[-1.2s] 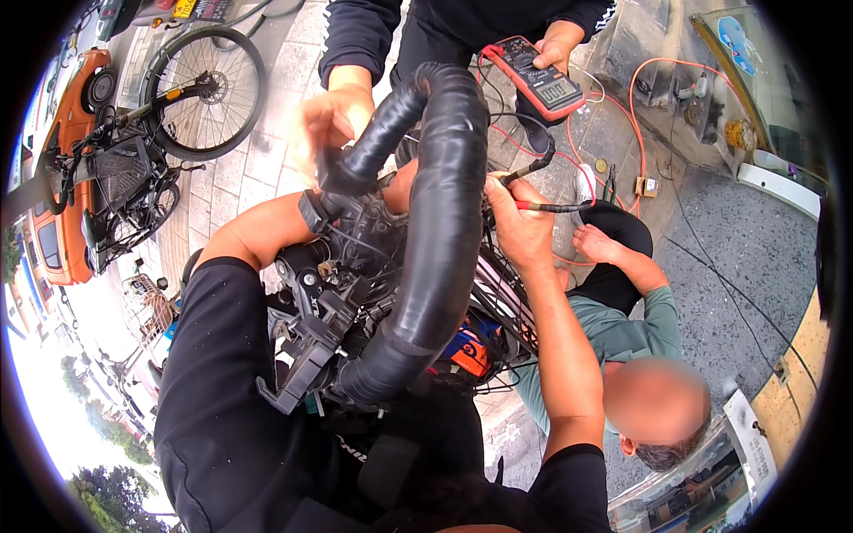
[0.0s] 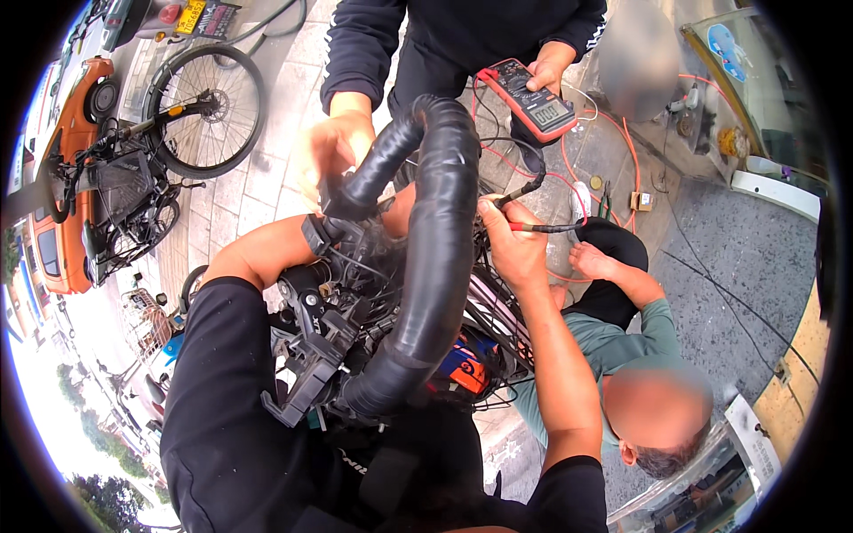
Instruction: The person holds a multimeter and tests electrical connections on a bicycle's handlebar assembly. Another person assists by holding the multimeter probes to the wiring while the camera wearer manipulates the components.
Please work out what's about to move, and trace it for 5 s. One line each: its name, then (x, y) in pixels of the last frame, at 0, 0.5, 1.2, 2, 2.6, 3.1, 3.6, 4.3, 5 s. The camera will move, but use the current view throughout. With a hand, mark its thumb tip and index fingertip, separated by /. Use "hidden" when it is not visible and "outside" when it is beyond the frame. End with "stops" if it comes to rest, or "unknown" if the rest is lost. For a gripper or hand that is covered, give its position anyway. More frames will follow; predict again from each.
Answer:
red and black multimeter test probes: (517, 216) (552, 214) (577, 325) (561, 326) (549, 299) (552, 248) (568, 255) (577, 271) (576, 276)
black bicycle wiring cable: hidden (443, 215) (427, 197) (443, 199) (423, 171) hidden hidden hidden hidden
left hand: (457, 229)/(460, 219) (449, 214)/(455, 208) (433, 177)/(443, 172) (437, 199)/(453, 192) (256, 172)/(261, 162) (203, 309)/(198, 282) (257, 334)/(250, 311) (281, 348)/(278, 329) (279, 347)/(279, 328)
right hand: (483, 206)/(483, 207) (524, 201)/(517, 202) (563, 304)/(559, 304) (552, 304)/(555, 305) (544, 285)/(553, 275) (537, 254)/(556, 244) (549, 254)/(566, 258) (564, 270)/(580, 268) (562, 271)/(580, 268)

